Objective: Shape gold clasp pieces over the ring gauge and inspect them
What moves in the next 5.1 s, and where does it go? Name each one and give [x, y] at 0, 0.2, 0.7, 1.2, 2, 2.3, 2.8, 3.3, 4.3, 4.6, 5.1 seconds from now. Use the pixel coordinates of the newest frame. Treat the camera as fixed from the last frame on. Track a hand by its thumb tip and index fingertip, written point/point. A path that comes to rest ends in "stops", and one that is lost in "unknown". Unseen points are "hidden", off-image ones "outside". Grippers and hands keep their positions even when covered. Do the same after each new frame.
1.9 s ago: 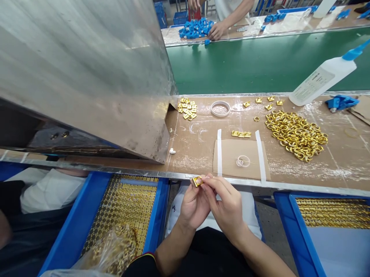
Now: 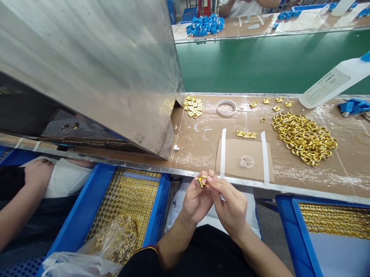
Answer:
gold ring clasp with square plate: [202, 182] [203, 183] [198, 190] [201, 197] [197, 184] [198, 181] [197, 184] [197, 189] [199, 189] [207, 189] [209, 189]
left hand: [206, 181]/[203, 186] [205, 181]/[204, 187] [201, 190]/[198, 196] [203, 199]/[201, 204] [200, 182]/[200, 188] [201, 181]/[201, 183] [200, 183]/[201, 187] [197, 188]/[194, 192] [199, 189]/[200, 194] [207, 191]/[208, 191] [209, 189]/[213, 187]
right hand: [211, 187]/[203, 182] [212, 186]/[204, 185] [206, 192]/[200, 194] [206, 193]/[202, 194] [207, 185]/[200, 187] [206, 183]/[200, 185] [205, 186]/[200, 188] [201, 196]/[203, 183] [203, 194]/[201, 195] [212, 196]/[209, 192] [213, 193]/[212, 187]

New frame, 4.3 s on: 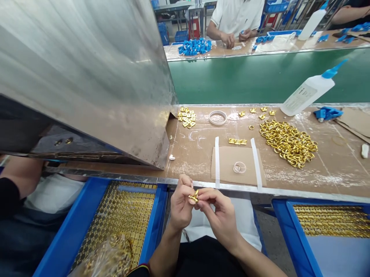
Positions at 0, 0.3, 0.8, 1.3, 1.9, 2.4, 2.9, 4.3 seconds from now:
gold ring clasp with square plate: [194, 196] [203, 196] [204, 196] [202, 199] [204, 207] [205, 203] [209, 204] [211, 212]
left hand: [195, 197]/[196, 202] [202, 198]/[204, 198] [205, 196]/[208, 193] [202, 199]/[203, 201] [205, 204]/[204, 207] [205, 201]/[205, 203] [210, 212]/[208, 203] [213, 216]/[219, 198]
right hand: [198, 201]/[197, 202] [207, 203]/[204, 199] [208, 200]/[207, 194] [209, 197]/[205, 191] [207, 206]/[202, 199] [208, 209]/[209, 202] [213, 211]/[208, 206] [218, 219]/[212, 214]

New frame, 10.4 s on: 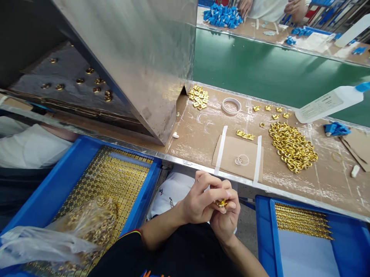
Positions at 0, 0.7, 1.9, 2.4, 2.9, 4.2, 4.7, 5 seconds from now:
gold ring clasp with square plate: [222, 203] [222, 202] [215, 192] [216, 196] [217, 196] [222, 182] [222, 181] [218, 182]
left hand: [230, 204]/[231, 195] [228, 202]/[228, 195] [220, 194]/[220, 181] [222, 195]/[224, 186] [223, 195]/[225, 188] [224, 197]/[222, 173] [218, 189]/[221, 174] [215, 188]/[220, 174]
right hand: [235, 203]/[216, 204] [234, 203]/[215, 204] [226, 195]/[211, 195] [227, 196]/[211, 201] [229, 197]/[212, 200] [230, 188]/[226, 185] [222, 188]/[229, 180] [219, 187]/[215, 185]

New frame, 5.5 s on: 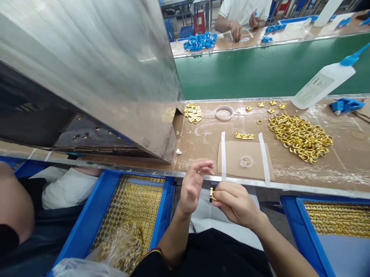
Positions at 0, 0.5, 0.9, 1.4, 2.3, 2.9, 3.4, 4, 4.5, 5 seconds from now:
gold ring clasp with square plate: [213, 195] [204, 204] [205, 207] [206, 213] [205, 221] [204, 221] [202, 220] [202, 217] [202, 214] [202, 211]
left hand: [191, 191]/[213, 166] [171, 176]/[215, 164] [170, 186]/[221, 166] [168, 199]/[221, 170] [164, 216]/[226, 180] [168, 209]/[229, 181] [169, 205]/[227, 180] [170, 202]/[227, 179] [174, 195]/[226, 175] [175, 189]/[223, 172]
right hand: [214, 202]/[214, 206] [206, 212]/[204, 215] [207, 212]/[204, 217] [208, 215]/[207, 226] [208, 225]/[209, 233] [207, 222]/[208, 233] [205, 220]/[206, 232] [205, 217]/[206, 227] [206, 210]/[206, 225] [205, 207]/[205, 223]

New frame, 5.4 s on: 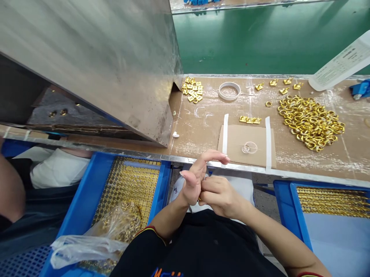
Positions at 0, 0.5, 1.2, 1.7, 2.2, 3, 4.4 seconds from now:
gold ring clasp with square plate: [200, 199] [201, 197] [200, 198] [199, 196] [198, 195] [196, 196] [192, 182]
left hand: [171, 175]/[225, 159] [175, 174]/[226, 159] [180, 171]/[226, 161] [179, 168]/[225, 161] [180, 167]/[223, 158] [176, 167]/[210, 147] [195, 188]/[197, 178]
right hand: [202, 194]/[201, 206] [204, 192]/[203, 205] [202, 192]/[203, 206] [200, 193]/[203, 204] [199, 193]/[201, 203] [196, 195]/[200, 203] [202, 206]/[201, 194]

